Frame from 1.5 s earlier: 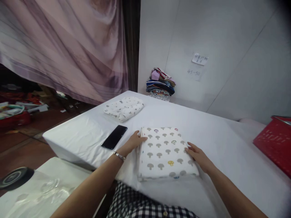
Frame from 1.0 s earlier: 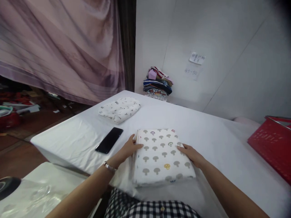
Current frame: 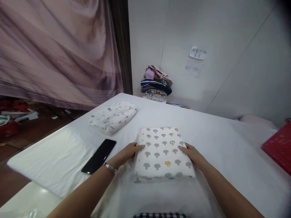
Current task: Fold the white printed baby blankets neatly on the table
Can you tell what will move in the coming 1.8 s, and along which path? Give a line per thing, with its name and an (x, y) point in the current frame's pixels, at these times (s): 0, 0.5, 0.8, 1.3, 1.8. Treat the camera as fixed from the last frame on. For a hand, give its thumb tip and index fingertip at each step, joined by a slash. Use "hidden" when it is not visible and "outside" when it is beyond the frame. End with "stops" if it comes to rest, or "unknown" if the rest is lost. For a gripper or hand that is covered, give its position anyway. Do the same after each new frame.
white mushroom-print baby blanket: (163, 153) (164, 153) (166, 158) (164, 166) (165, 170)
left hand: (146, 145)/(144, 147) (146, 146)/(142, 144) (147, 147)/(143, 143) (151, 148)/(146, 140) (162, 150)/(157, 142)
right hand: (179, 147)/(177, 145) (180, 149)/(178, 144) (180, 149)/(179, 142) (178, 152)/(176, 142) (173, 154)/(170, 139)

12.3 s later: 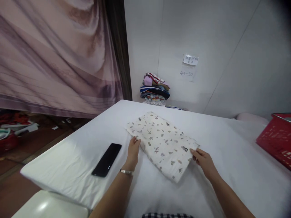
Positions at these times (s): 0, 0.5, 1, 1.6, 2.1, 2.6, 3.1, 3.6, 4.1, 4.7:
white baby blanket with small scattered prints: (162, 144) (162, 146) (160, 148) (149, 150) (167, 119) (190, 133) (189, 137) (192, 153) (158, 149) (169, 151)
left hand: (140, 140)/(138, 136) (139, 141)/(144, 143) (156, 160)/(156, 159) (113, 152)/(118, 146) (135, 89)/(137, 89) (147, 116)/(147, 118) (168, 144)/(167, 140) (179, 169)/(182, 174) unknown
right hand: (190, 150)/(195, 158) (159, 198)/(161, 202) (171, 164)/(166, 165) (185, 143)/(186, 140) unknown

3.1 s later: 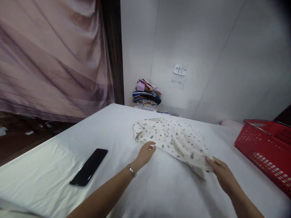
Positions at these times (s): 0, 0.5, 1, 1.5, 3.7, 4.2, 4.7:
white baby blanket with small scattered prints: (175, 140) (173, 153) (146, 154) (156, 155) hidden hidden (181, 105)
left hand: (155, 148)/(156, 144) (163, 171)/(167, 177) unknown
right hand: (206, 158)/(204, 165) outside (193, 169)/(190, 161) (182, 143)/(181, 134) unknown

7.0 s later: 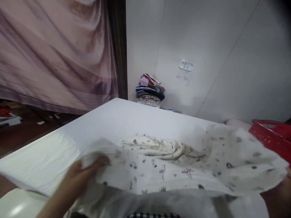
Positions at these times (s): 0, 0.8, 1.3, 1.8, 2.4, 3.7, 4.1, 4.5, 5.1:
white baby blanket with small scattered prints: hidden (175, 167) (134, 166) (184, 112) (182, 131) (196, 193) (188, 179) (188, 178) (163, 173)

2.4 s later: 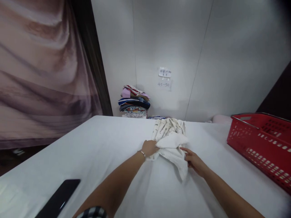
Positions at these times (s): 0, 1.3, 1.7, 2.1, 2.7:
white baby blanket with small scattered prints: (170, 142) outside (183, 207) (182, 206) (147, 214)
left hand: (160, 148)/(157, 147) outside outside outside outside
right hand: (186, 160)/(180, 149) outside/(235, 213) (178, 179)/(182, 166) (187, 180)/(185, 165) (75, 157)/(79, 145)

